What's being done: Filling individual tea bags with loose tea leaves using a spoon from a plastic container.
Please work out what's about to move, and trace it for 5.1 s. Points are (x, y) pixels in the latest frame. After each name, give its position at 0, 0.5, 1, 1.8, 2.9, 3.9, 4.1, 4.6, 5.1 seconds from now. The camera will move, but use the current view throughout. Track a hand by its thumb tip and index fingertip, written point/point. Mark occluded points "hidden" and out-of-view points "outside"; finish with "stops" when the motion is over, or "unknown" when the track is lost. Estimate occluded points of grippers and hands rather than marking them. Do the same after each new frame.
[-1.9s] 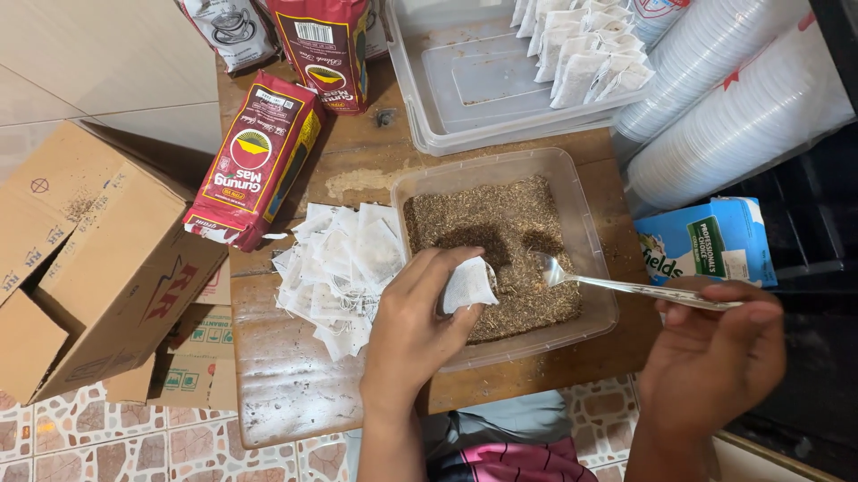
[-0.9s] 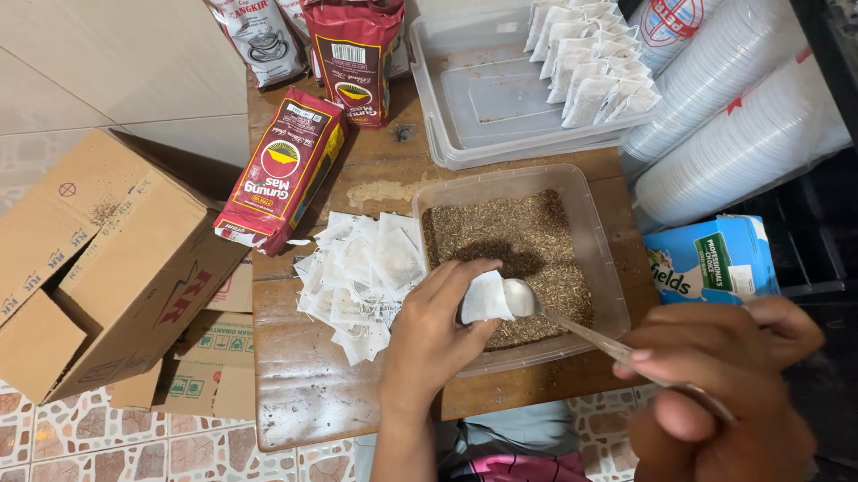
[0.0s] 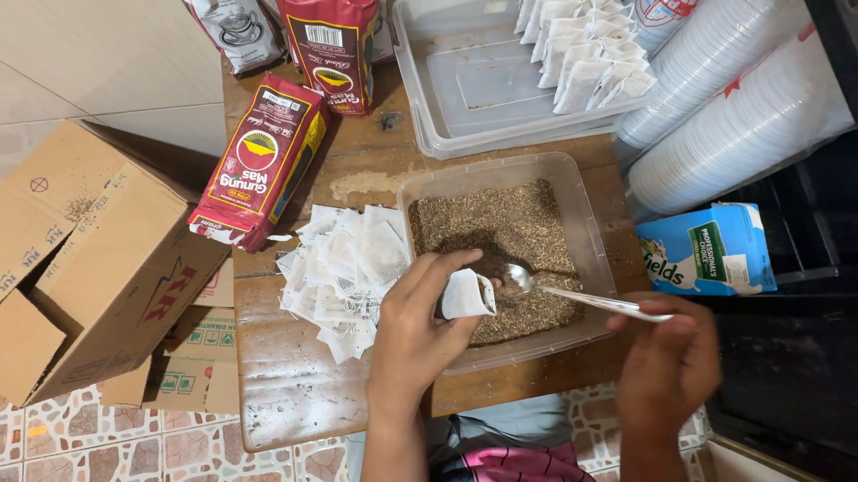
metal spoon: (585, 299) (638, 297) (585, 323) (578, 288) (588, 308) (589, 283) (608, 284) (633, 263) (595, 275)
white tea bag: (468, 295) (474, 296) (479, 296) (473, 298) (478, 298) (438, 267) (442, 262) (479, 273) (486, 277)
left hand: (480, 301)/(477, 256) (478, 308)/(484, 253) (487, 311)/(491, 257) (482, 307)/(481, 252) (494, 310)/(483, 245) (451, 280)/(440, 219) (448, 283)/(452, 228) (486, 294)/(491, 236) (497, 299)/(504, 241)
right hand: (680, 320)/(650, 310) (783, 325)/(722, 312) (695, 369)/(651, 336) (669, 294)/(636, 288) (721, 340)/(680, 320) (664, 276)/(633, 274) (689, 275)/(664, 275) (751, 260)/(714, 268) (709, 268)/(677, 274)

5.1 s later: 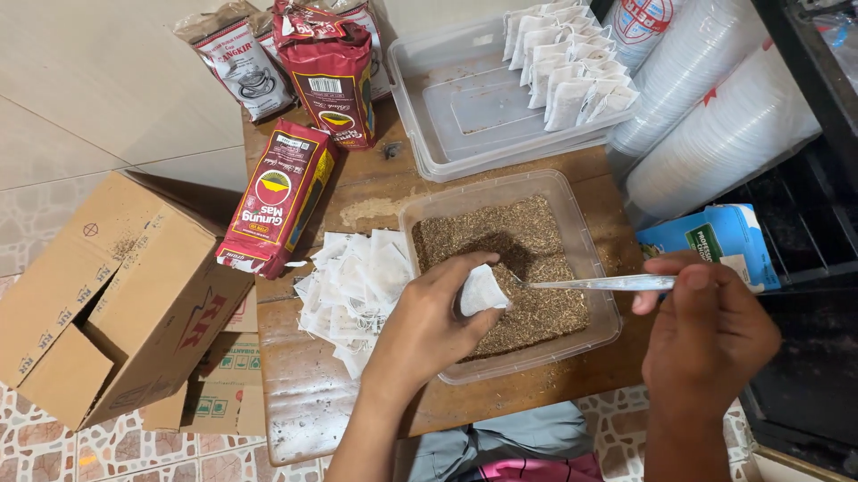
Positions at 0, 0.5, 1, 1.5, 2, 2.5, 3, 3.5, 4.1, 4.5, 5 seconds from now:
left hand: (495, 312)/(498, 256) (492, 310)/(487, 261) (497, 314)/(495, 259) (498, 316)/(494, 250) (496, 316)/(494, 250) (477, 308)/(475, 248) stops
right hand: (693, 270)/(666, 278) (696, 250)/(661, 260) (726, 279)/(685, 270) (706, 291)/(675, 279) (695, 295)/(668, 282) (686, 276)/(666, 271) (637, 274)/(627, 269) (620, 284)/(602, 277) (646, 279)/(629, 273) stops

